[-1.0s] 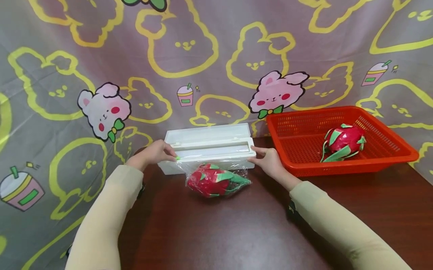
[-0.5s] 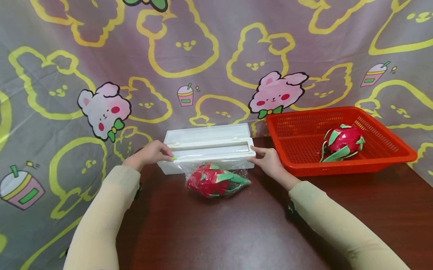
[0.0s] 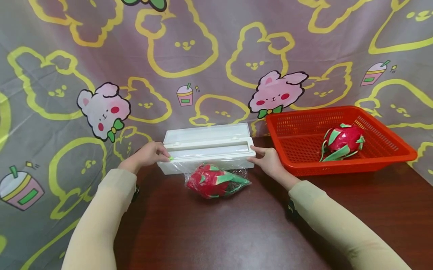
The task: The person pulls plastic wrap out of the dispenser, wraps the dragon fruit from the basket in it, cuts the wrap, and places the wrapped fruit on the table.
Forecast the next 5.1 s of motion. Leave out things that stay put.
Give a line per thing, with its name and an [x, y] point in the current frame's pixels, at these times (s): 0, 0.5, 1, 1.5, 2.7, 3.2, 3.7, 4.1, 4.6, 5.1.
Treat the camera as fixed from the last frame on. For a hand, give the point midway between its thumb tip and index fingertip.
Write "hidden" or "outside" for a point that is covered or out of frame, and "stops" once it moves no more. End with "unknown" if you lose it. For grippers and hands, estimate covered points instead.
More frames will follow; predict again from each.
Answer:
small green cutter slider: [171, 159] [168, 159] [161, 159] [160, 159] hidden hidden hidden hidden hidden hidden
left hand: [169, 160] [166, 160] [161, 161] [158, 160] [170, 164] [169, 166] [171, 164] [172, 165] [180, 164] [189, 165]
right hand: [249, 152] [249, 152] [250, 153] [249, 152] [245, 156] [244, 158] [244, 159] [245, 159] [244, 165] [237, 168]

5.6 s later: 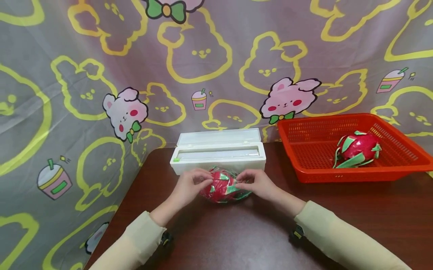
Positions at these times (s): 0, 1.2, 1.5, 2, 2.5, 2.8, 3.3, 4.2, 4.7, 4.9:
left hand: [213, 181] [214, 173] [215, 174] [216, 176] [218, 178] [219, 173] [220, 172] [208, 185] [210, 183] [211, 182]
right hand: [236, 184] [223, 166] [224, 164] [223, 166] [222, 171] [224, 171] [234, 177] [238, 187] [235, 184] [234, 183]

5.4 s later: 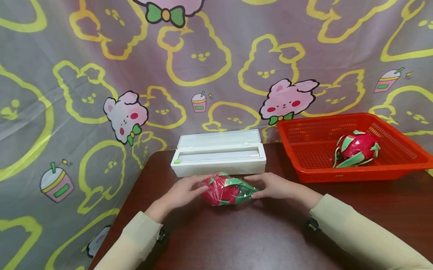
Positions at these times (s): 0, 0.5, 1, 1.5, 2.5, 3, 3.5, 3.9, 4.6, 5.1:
red dragon fruit with green leaves: [226, 190] [227, 190] [226, 190] [225, 192] [226, 194] [226, 193] [225, 202] [226, 200] [227, 193] [226, 192]
clear plastic wrap sheet: [226, 190] [227, 190] [226, 190] [225, 192] [226, 194] [226, 193] [223, 202] [224, 200] [227, 193] [226, 192]
left hand: [211, 183] [213, 183] [209, 188] [208, 192] [211, 192] [210, 192] [202, 193] [205, 194] [214, 191] [215, 189]
right hand: [247, 188] [249, 190] [250, 187] [252, 192] [241, 192] [234, 187] [216, 199] [218, 196] [222, 182] [223, 192]

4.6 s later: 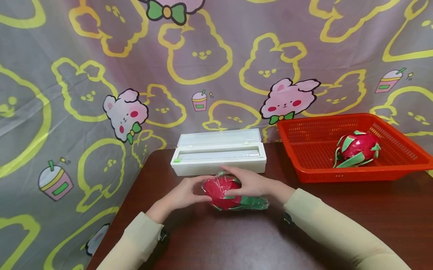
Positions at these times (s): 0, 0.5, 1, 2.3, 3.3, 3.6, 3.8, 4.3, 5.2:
red dragon fruit with green leaves: [227, 193] [226, 191] [224, 190] [335, 213] [378, 207] [377, 209] [381, 212] [381, 217] [386, 223]
clear plastic wrap sheet: [227, 193] [226, 191] [224, 190] [334, 212] [377, 207] [376, 209] [379, 212] [379, 217] [386, 223]
left hand: [214, 190] [215, 189] [211, 189] [205, 188] [201, 187] stops
right hand: [222, 182] [223, 191] [223, 189] [329, 210] [377, 204] [375, 205] [377, 205] [376, 206] [368, 200]

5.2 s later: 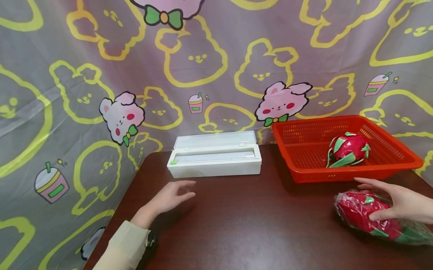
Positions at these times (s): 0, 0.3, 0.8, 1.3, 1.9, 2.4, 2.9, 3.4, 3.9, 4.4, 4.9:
red dragon fruit with green leaves: [372, 215] [374, 206] stops
clear plastic wrap sheet: [372, 215] [374, 206] stops
clear plastic wrap sheet: hidden hidden hidden hidden hidden [213, 160] [215, 159] [214, 155] [214, 152] [213, 150] [213, 147]
left hand: [195, 190] [192, 189] [184, 181] [173, 170] [174, 161] [178, 160] [179, 161] [180, 155] [180, 150] [177, 145] [173, 140]
right hand: [359, 198] [359, 195] [320, 163] [276, 151] [252, 155] [244, 155] [246, 156] [247, 152] [246, 147] [246, 139] [246, 132]

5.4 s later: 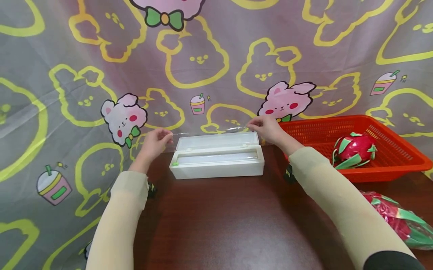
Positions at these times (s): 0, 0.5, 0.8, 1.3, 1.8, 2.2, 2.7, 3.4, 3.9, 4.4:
clear plastic wrap sheet: [214, 144] [213, 141] [213, 138] [211, 134] [211, 130] [210, 125] [209, 121] [207, 117] [207, 113] [206, 122]
left hand: [171, 136] [170, 135] [168, 130] [163, 121] [158, 110] [155, 102] [151, 95] [143, 84] [137, 79] [132, 103]
right hand: [247, 127] [247, 121] [248, 117] [248, 108] [249, 99] [250, 90] [250, 81] [250, 66] [252, 60] [257, 85]

